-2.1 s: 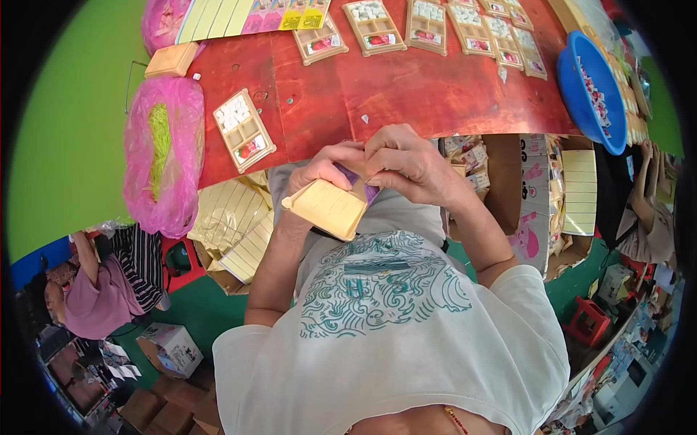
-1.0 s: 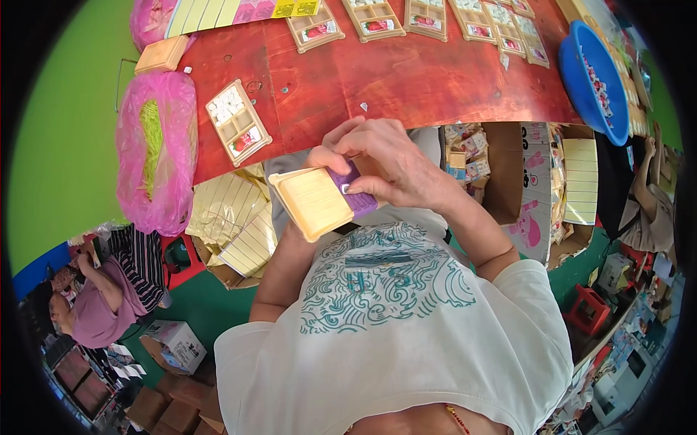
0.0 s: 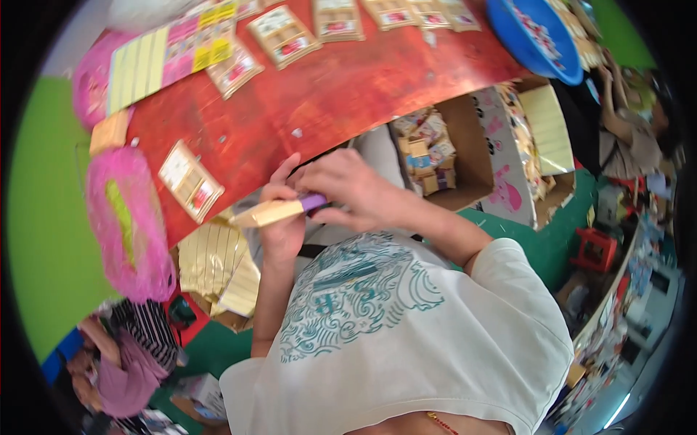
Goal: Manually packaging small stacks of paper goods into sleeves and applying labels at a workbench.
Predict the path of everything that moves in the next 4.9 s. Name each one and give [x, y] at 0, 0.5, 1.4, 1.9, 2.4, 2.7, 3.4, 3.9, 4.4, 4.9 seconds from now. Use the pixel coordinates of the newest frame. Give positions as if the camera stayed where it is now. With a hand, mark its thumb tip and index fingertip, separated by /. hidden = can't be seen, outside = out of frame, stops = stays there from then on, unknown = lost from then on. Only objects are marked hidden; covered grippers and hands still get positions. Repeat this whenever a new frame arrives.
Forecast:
beige toy tray with purple label: [281, 210] [434, 130] hidden hidden hidden hidden hidden hidden hidden hidden
yellow sheet of sticker labels: [169, 57] [169, 57] [169, 57] [159, 53] [148, 68] [138, 94] [184, 134] [179, 139] [185, 138] [191, 138]
left hand: [288, 199]/[292, 200] [313, 208]/[312, 179] [186, 119]/[187, 106] [166, 85]/[177, 78] [147, 86]/[154, 76] [163, 114]/[172, 102] [213, 161]/[218, 144] [220, 161]/[218, 144] stops
right hand: [316, 217]/[307, 188] [435, 153]/[434, 140] [271, 44]/[252, 30] [208, 48]/[192, 37] [187, 35]/[177, 25] [187, 108]/[176, 93] [236, 155]/[228, 141] [243, 150]/[234, 140] stops

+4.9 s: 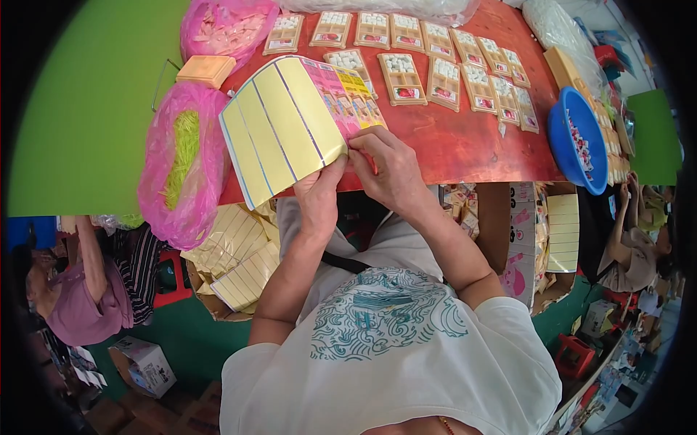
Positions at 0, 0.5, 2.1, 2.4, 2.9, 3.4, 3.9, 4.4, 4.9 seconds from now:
yellow sheet of sticker labels: [297, 123] [292, 118] [251, 55] [271, 57] stops
pink label strip: hidden hidden [437, 118] [397, 162] [333, 178] [311, 153] [283, 164] [288, 159] [290, 158]
left hand: [338, 155]/[337, 139] [331, 152]/[330, 137] [231, 103]/[220, 92] [378, 165]/[378, 126] [312, 167]/[322, 153] [268, 189]/[264, 170] [250, 183]/[223, 160] [250, 178]/[231, 159] [307, 175]/[296, 156]
right hand: [357, 153]/[356, 143] [352, 156]/[353, 145] [481, 135]/[471, 131] [425, 155]/[415, 154] [351, 175]/[352, 170] [328, 144]/[330, 142] [297, 148]/[299, 147] [300, 142]/[305, 140] [303, 143]/[303, 139]

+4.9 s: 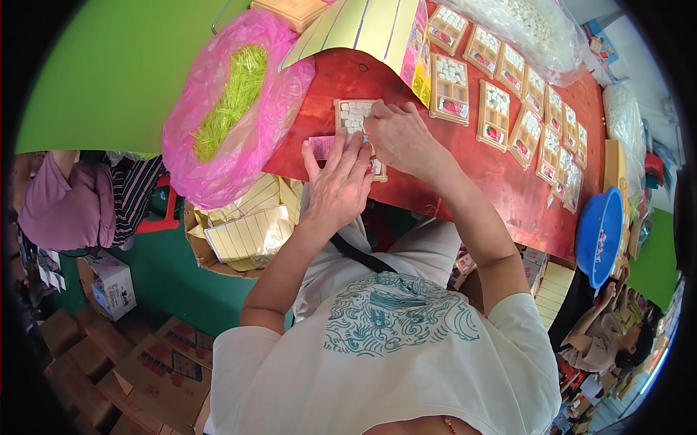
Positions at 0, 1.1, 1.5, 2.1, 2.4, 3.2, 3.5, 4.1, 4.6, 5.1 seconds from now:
beige toy tray with white pieces: [359, 137] [373, 159] [386, 166] [405, 187] [413, 204] [390, 209] [367, 237] [369, 246] [383, 229] [496, 272]
pink label strip: [357, 147] [374, 170] [385, 178] [404, 202] [417, 220] [406, 231] [404, 249] [403, 253] [417, 248] [487, 275]
left hand: [370, 173]/[366, 148] [375, 199]/[375, 174] [378, 205]/[384, 183] [385, 192]/[386, 161] [399, 209]/[409, 188] [382, 222]/[395, 195] [380, 229]/[379, 235] [390, 236]/[385, 243] [397, 223]/[400, 228] [404, 108]/[386, 87]
right hand: [377, 137]/[379, 132] [372, 125]/[381, 116] [391, 141]/[391, 135] [425, 167]/[421, 156] [424, 180]/[416, 171] [424, 215]/[423, 213] [407, 245]/[413, 238] [404, 243]/[410, 229] [417, 257]/[430, 224] [488, 283]/[493, 277]

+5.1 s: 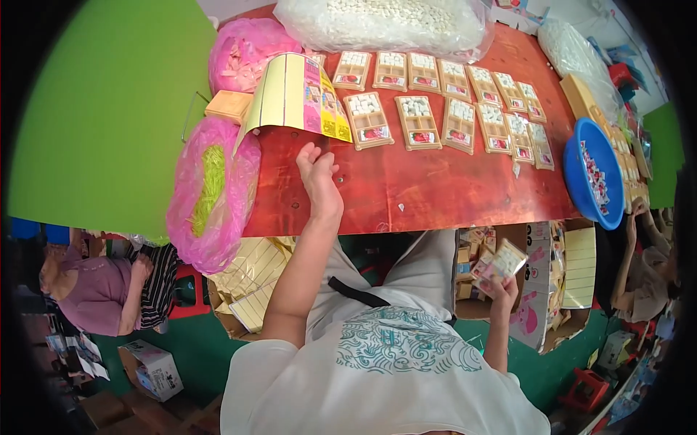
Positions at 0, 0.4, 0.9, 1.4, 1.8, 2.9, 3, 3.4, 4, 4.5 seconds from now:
yellow sheet of sticker labels: [294, 96] [291, 97] [289, 99] [287, 101] [278, 109] [254, 105] [262, 110] stops
beige toy tray with white pieces: [500, 264] [477, 277] hidden hidden hidden hidden hidden hidden hidden hidden
beige toy tray with white pieces: [368, 120] [368, 120] [368, 120] [368, 120] [368, 120] [368, 120] [368, 120] [368, 120] [366, 138] [358, 188]
pink label strip: hidden hidden hidden hidden hidden [444, 116] [421, 142] [365, 186] [315, 209] [317, 235]
left hand: [329, 153]/[314, 143] [308, 131]/[303, 128] [301, 130]/[305, 130] [305, 131]/[313, 127] [303, 137]/[309, 130] [239, 149]/[219, 146] [297, 164]/[257, 148] [354, 171]/[362, 166] [305, 200]/[313, 189] [300, 229]/[308, 213]
right hand: [494, 278]/[497, 270] [522, 262]/[534, 256] [347, 146]/[340, 129] [319, 135]/[319, 123] [317, 137]/[316, 132] [483, 128]/[474, 122] [462, 146]/[453, 142] [387, 135]/[381, 132] [352, 120]/[354, 115] [348, 206]/[346, 187]

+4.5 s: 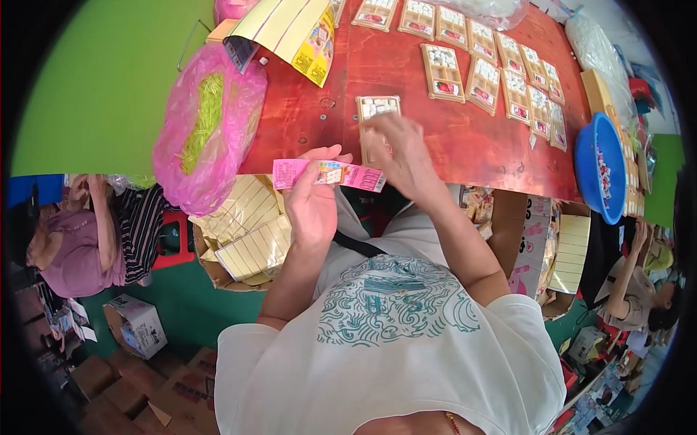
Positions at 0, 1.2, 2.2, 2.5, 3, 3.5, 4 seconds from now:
beige toy tray with white pieces: [379, 127] [379, 132] [379, 132] [379, 132] [380, 130] [385, 134] [389, 140]
pink label strip: [329, 174] [375, 138] [373, 140] [377, 139] [383, 137] [390, 140] [395, 153]
left hand: [310, 165]/[321, 148] [338, 140]/[346, 149] [341, 150]/[330, 135] [387, 168]/[379, 134] [390, 170]/[382, 138] [393, 176]/[385, 141] [379, 160]/[372, 128]
right hand: [366, 145]/[366, 124] [392, 130]/[397, 131] [387, 131]/[392, 130] [389, 129]/[393, 129] [393, 97]/[396, 92] [387, 102]/[394, 102] [401, 112]/[393, 105]

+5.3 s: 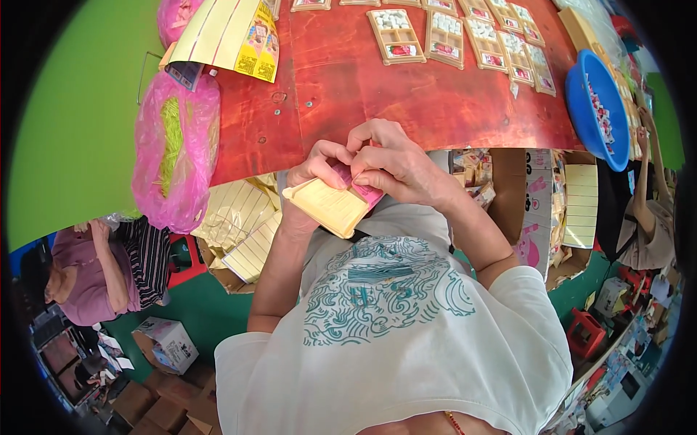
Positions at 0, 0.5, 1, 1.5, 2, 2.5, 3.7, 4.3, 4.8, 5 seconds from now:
beige toy tray with white pieces: [332, 203] [329, 200] [339, 197] [335, 189] [358, 194] [377, 198] [370, 173] [363, 187] [362, 192] [361, 193]
pink label strip: [360, 185] [355, 196] [362, 197] [366, 188] [381, 187] [381, 189] [368, 173] [372, 188] [375, 194] [376, 196]
left hand: [334, 184]/[338, 189] [333, 188]/[340, 177] [322, 183]/[333, 184] [329, 178]/[337, 165] [341, 168]/[363, 154] [351, 166]/[378, 168] [357, 177]/[359, 164] [356, 188]/[361, 176] stops
right hand: [361, 183]/[363, 175] [345, 194]/[338, 149] [368, 166]/[360, 130] [387, 191]/[375, 167] [402, 178]/[386, 162] [404, 179]/[386, 168] [380, 176]/[372, 162] [380, 179]/[376, 173] [389, 186]/[381, 181] [391, 186]/[382, 182]

